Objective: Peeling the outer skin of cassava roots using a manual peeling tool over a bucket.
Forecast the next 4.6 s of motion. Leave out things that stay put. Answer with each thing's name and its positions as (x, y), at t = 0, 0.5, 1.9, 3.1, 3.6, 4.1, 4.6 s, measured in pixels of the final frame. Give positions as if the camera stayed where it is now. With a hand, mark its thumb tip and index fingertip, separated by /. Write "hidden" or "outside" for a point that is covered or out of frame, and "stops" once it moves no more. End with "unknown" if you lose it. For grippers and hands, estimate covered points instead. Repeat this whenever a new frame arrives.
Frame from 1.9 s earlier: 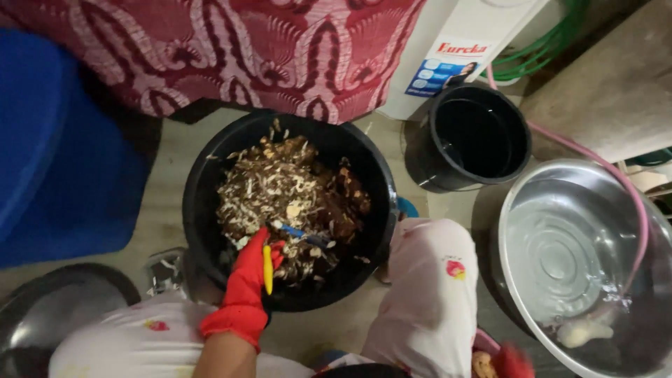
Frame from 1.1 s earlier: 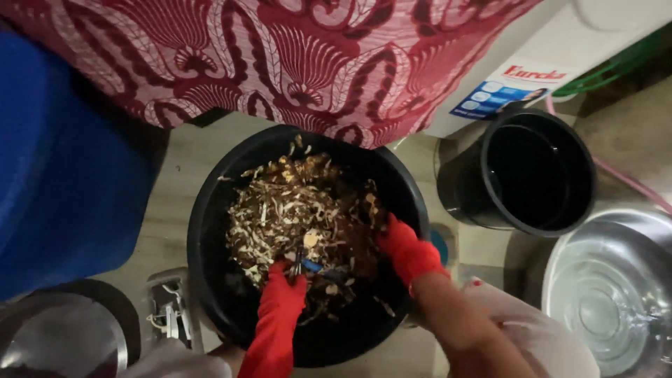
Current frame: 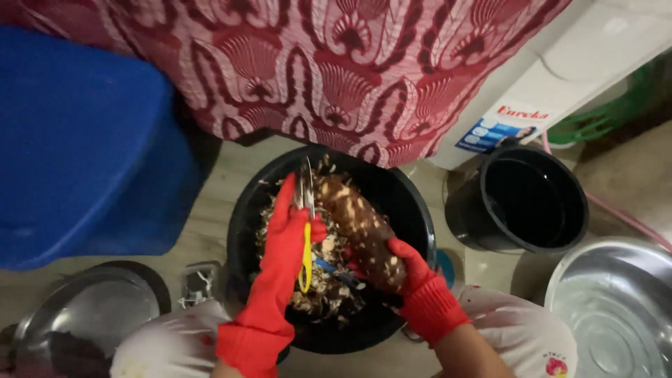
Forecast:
large cassava root: (362, 233) (387, 256) (374, 245) (369, 241) (374, 244) (383, 246) (398, 248)
yellow-handled knife: (306, 223) (309, 265) (310, 276) (389, 267) (395, 267) (379, 279) (300, 271)
left hand: (303, 209)/(290, 181) (344, 275)/(319, 194) (326, 245)/(312, 204) (410, 289)/(380, 228) (409, 287)/(394, 237) (402, 282)/(402, 249) (304, 244)/(294, 239)
right hand: (394, 229)/(361, 239) (433, 304)/(369, 259) (430, 272)/(376, 271) (399, 235)/(385, 247) (402, 233)/(385, 241) (399, 241)/(377, 247) (414, 229)/(396, 242)

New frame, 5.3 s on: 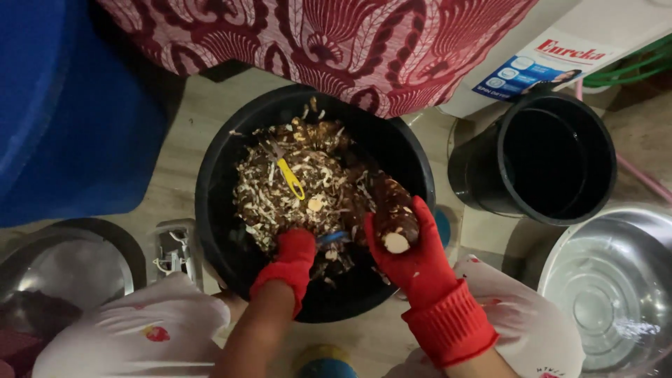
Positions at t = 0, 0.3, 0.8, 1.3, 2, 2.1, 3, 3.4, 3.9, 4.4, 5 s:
large cassava root: (393, 212) (396, 219) (392, 240) (387, 257) (374, 280) (381, 290) (369, 268) (366, 270) (371, 271) stops
blue peeler: (330, 238) (311, 218) outside outside outside outside (339, 311) (369, 330) (354, 293) (366, 296) (339, 267)
left hand: (307, 242)/(306, 247) (305, 232)/(297, 228) (335, 258)/(338, 228) (325, 252)/(346, 226) (336, 265)/(317, 224) (336, 274)/(330, 237) (317, 246)/(314, 228) (336, 283)/(330, 258) (332, 266)/(326, 249) (342, 269)/(335, 246) (321, 237)/(320, 233)
right hand: (414, 193)/(388, 209) (414, 194)/(391, 206) (428, 230)/(383, 235) (430, 258)/(365, 249) (358, 316)/(378, 228) (357, 315)/(380, 221) (343, 314)/(368, 234) (348, 304)/(370, 236) (363, 296)/(376, 243) (377, 258)/(363, 255) (388, 253)/(369, 261)

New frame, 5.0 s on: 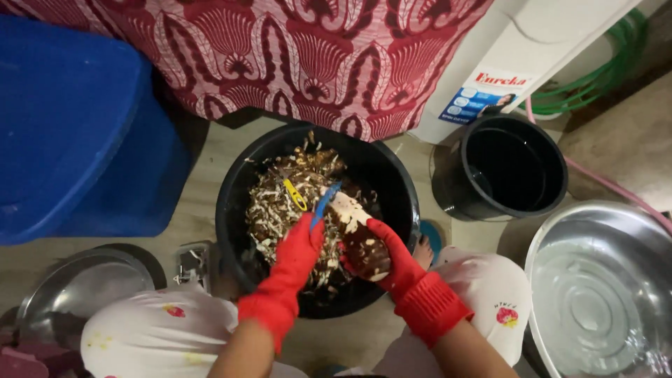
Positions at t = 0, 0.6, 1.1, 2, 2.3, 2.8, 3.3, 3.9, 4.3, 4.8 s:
large cassava root: (359, 235) (363, 226) (361, 229) (360, 224) (362, 225) (362, 226) (352, 248) (355, 246) (362, 240) (364, 241)
blue peeler: (324, 204) (317, 194) (323, 190) (309, 190) (320, 200) (319, 195) (308, 181) (316, 187) (326, 197) (331, 201)
left hand: (318, 224)/(317, 226) (314, 211)/(312, 217) (317, 209)/(318, 212) (307, 212)/(312, 216) (317, 223)/(319, 223) (316, 221)/(317, 226) (328, 197)/(321, 197) (305, 205)/(301, 208) (315, 215)/(308, 220) (320, 230)/(317, 236)
right hand: (366, 216)/(355, 230) (378, 208)/(364, 224) (372, 221)/(357, 222) (384, 214)/(361, 227) (378, 231)/(361, 219) (384, 232)/(364, 226) (364, 235)/(340, 230) (354, 243)/(348, 224) (364, 230)/(355, 231) (369, 232)/(355, 240)

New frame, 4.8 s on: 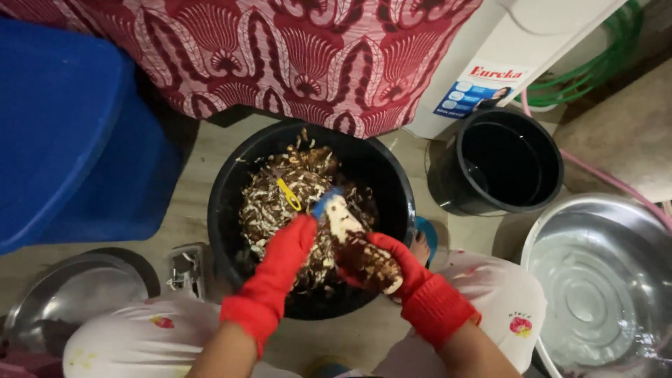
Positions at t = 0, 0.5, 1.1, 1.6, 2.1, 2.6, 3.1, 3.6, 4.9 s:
blue peeler: (326, 202) (311, 202) (336, 228) (356, 217) (323, 203) (323, 217) (316, 205) (321, 214) (316, 210)
left hand: (315, 231)/(312, 237) (330, 204)/(321, 210) (319, 239)/(318, 227) (348, 232)/(340, 225) (313, 214)/(311, 214) (315, 233)/(310, 226) (309, 218)/(306, 216) (312, 232)/(309, 230) (307, 225)/(304, 219)
right hand: (365, 234)/(351, 242) (349, 233)/(336, 242) (333, 273)/(342, 225) (341, 254)/(359, 214) (337, 272)/(346, 227) (331, 263)/(343, 218) (335, 280)/(343, 229) (330, 272)/(339, 224) (353, 254)/(342, 234)

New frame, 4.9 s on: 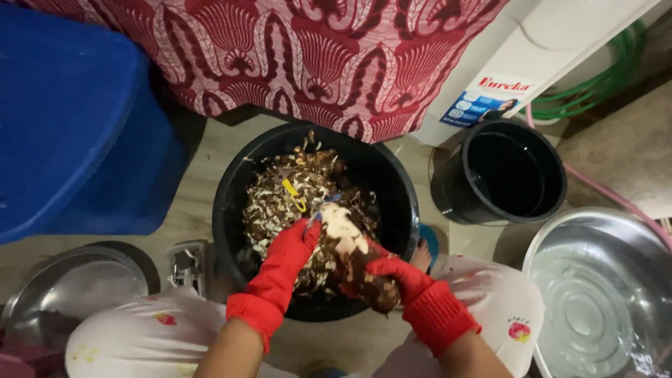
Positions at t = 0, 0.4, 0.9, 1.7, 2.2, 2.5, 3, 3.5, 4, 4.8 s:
large cassava root: (357, 256) (362, 249) (354, 258) (348, 251) (349, 251) (355, 247) (349, 243) (350, 244) (349, 217) (327, 227)
blue peeler: (320, 213) (333, 228) (302, 212) (300, 198) (300, 203) (325, 217) (315, 204) (325, 212) (325, 283) (263, 219)
left hand: (312, 228)/(308, 222) (324, 250)/(320, 257) (320, 206)/(327, 204) (296, 213)/(291, 218) (294, 222)/(288, 222) (316, 240)/(311, 233) (310, 217)/(303, 217) (316, 230)/(310, 226) (326, 244)/(340, 263) (277, 206)/(279, 221)
right hand: (358, 258)/(348, 238) (374, 247)/(348, 241) (372, 246)/(336, 254) (342, 263)/(348, 227) (341, 270)/(348, 227) (346, 260)/(356, 222) (339, 271)/(351, 221) (337, 276)/(352, 219) (346, 250)/(345, 213) (358, 209)/(350, 206)

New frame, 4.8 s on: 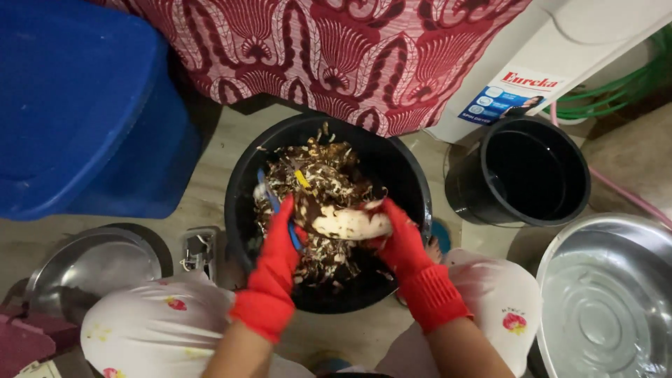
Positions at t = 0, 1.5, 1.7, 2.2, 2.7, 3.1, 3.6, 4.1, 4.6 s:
large cassava root: (341, 219) (347, 229) (352, 217) (355, 209) (357, 213) (357, 218) (354, 217) (358, 216) (361, 216)
blue peeler: (277, 208) (321, 208) (329, 204) (343, 196) (338, 197) (336, 197) (359, 225) (346, 206) (351, 214)
left hand: (292, 196)/(293, 211) (320, 223)/(311, 219) (326, 218)/(319, 214) (335, 206)/(330, 199) (334, 207)/(327, 205) (330, 205)/(326, 209) (346, 232)/(343, 226) (337, 215)/(334, 209) (342, 225)/(338, 216)
right hand: (373, 202)/(365, 200) (334, 254)/(350, 226) (333, 241)/(356, 209) (345, 227)/(367, 205) (351, 232)/(366, 208) (352, 240)/(362, 212) (349, 243)/(356, 223) (357, 240)/(364, 217) (361, 237)/(360, 211)

